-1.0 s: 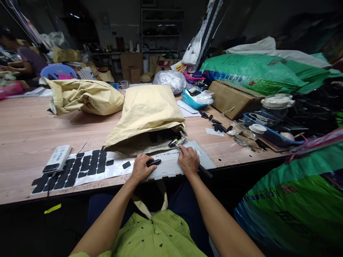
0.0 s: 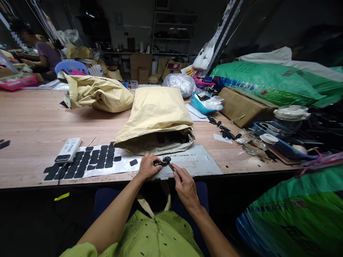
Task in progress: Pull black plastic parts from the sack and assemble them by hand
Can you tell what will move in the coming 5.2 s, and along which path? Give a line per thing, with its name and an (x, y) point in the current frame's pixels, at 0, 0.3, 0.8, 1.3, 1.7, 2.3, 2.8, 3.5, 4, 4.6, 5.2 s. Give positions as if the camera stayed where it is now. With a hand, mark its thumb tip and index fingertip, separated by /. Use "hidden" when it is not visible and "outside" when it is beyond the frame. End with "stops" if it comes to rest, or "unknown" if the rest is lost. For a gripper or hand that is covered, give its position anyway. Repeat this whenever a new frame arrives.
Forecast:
small hammer with black handle: (179, 178) (178, 178) (182, 176) (192, 165) (193, 164) (193, 165) (193, 163) (193, 163) (193, 164) (178, 173) (179, 175)
black plastic part: hidden hidden hidden hidden hidden hidden hidden (161, 144) (161, 161) stops
left hand: (160, 166)/(161, 162) (160, 166)/(161, 163) (160, 166)/(161, 163) (161, 165)/(161, 163) (162, 165)/(161, 167) (156, 194)/(156, 193) (161, 148)/(162, 148) (162, 147)/(161, 145) (161, 163)/(161, 161) stops
right hand: (175, 172)/(171, 164) (174, 172)/(169, 163) (179, 171)/(174, 162) (187, 158)/(183, 152) (185, 157)/(183, 151) (186, 157)/(183, 151) (186, 157)/(183, 151) (185, 157)/(183, 151) (186, 157)/(183, 151) (173, 168)/(169, 159) (176, 168)/(171, 159)

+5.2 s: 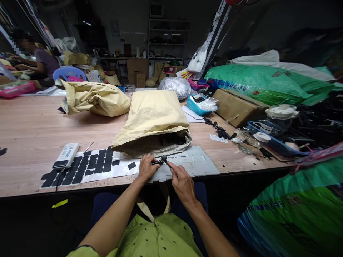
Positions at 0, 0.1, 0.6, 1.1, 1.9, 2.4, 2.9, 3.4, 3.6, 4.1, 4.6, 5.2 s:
small hammer with black handle: (177, 176) (179, 173) (191, 163) (190, 164) (190, 164) (191, 163) (190, 164) (191, 165) (190, 164) (182, 173) (181, 176) (177, 174)
black plastic part: (158, 163) (158, 162) (159, 162) (161, 188) hidden hidden hidden hidden hidden hidden hidden hidden
black plastic part: hidden hidden hidden hidden hidden hidden (165, 143) (160, 162) stops
left hand: (157, 164)/(157, 164) (157, 164)/(157, 163) (157, 165)/(159, 161) (158, 190)/(160, 186) (164, 140)/(162, 142) (155, 146)/(157, 146) (164, 147)/(163, 144) (160, 165)/(160, 161) stops
right hand: (174, 169)/(169, 161) (176, 167)/(171, 159) (183, 156)/(180, 151) (183, 156)/(180, 150) (183, 156)/(181, 151) (183, 156)/(181, 152) (183, 157)/(181, 152) (182, 157)/(182, 152) (183, 157)/(181, 151) (177, 167)/(173, 159) (177, 169)/(173, 162) (173, 168)/(168, 160)

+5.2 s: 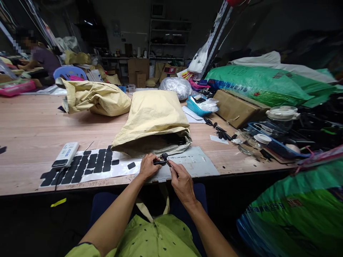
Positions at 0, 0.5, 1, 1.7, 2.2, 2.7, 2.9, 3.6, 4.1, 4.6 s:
small hammer with black handle: (177, 174) (180, 173) (189, 164) (188, 163) (188, 163) (188, 163) (188, 164) (172, 176) (174, 176) (182, 164)
left hand: (159, 165)/(159, 162) (159, 164)/(160, 162) (159, 165)/(160, 162) (157, 199)/(160, 194) unknown
right hand: (172, 168)/(168, 160) (176, 168)/(171, 159) (182, 156)/(178, 151) (180, 156)/(177, 151) (180, 156)/(177, 151) (180, 156)/(177, 151) (180, 156)/(177, 151) (168, 168)/(163, 161) (170, 168)/(164, 160) (178, 158)/(174, 151)

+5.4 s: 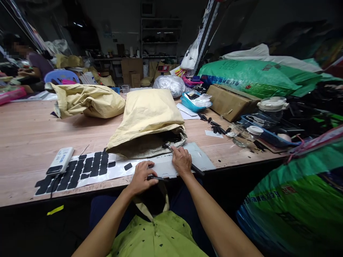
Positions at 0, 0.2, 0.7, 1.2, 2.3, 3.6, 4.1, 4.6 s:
small hammer with black handle: (183, 158) (182, 158) (181, 158) (182, 158) (167, 174) (184, 159) stops
left hand: (157, 180)/(156, 177) (157, 197)/(156, 190) unknown
right hand: (174, 152)/(171, 147) (174, 152)/(171, 147) (174, 152)/(171, 147) (174, 152)/(171, 146) (164, 166)/(159, 159) (176, 152)/(173, 147) stops

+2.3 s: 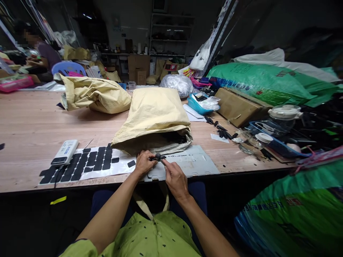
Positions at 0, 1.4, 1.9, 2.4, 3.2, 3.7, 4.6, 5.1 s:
small hammer with black handle: (171, 174) (189, 160) (188, 161) (188, 160) (177, 166) (175, 169) (185, 161) (185, 161)
black plastic part: hidden hidden hidden hidden (156, 157) (155, 157) (156, 160) (157, 181)
left hand: (157, 161)/(158, 158) (155, 196)/(158, 192) (165, 141)/(164, 142) (165, 133)/(165, 132) (155, 159)/(156, 156) (155, 160)/(155, 157) (157, 163)/(156, 161) (161, 186)/(160, 182)
right hand: (169, 166)/(164, 159) (181, 154)/(178, 147) (181, 154)/(178, 147) (181, 154)/(178, 147) (173, 159)/(169, 152) (171, 164)/(166, 155) (178, 154)/(175, 148) (178, 154)/(175, 148)

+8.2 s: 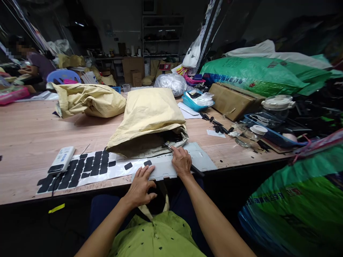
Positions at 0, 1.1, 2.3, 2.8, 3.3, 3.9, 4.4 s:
small hammer with black handle: (182, 159) (184, 160) (170, 168) (177, 162) (183, 165) stops
left hand: (154, 196)/(155, 190) (152, 155)/(152, 153) (153, 162)/(153, 156) (153, 161)/(152, 156) (152, 161)/(153, 157) (156, 190)/(155, 188) (161, 143)/(161, 145)
right hand: (175, 153)/(171, 147) (177, 153)/(175, 148) (165, 162)/(160, 155) (173, 156)/(169, 150) (177, 158)/(173, 152) stops

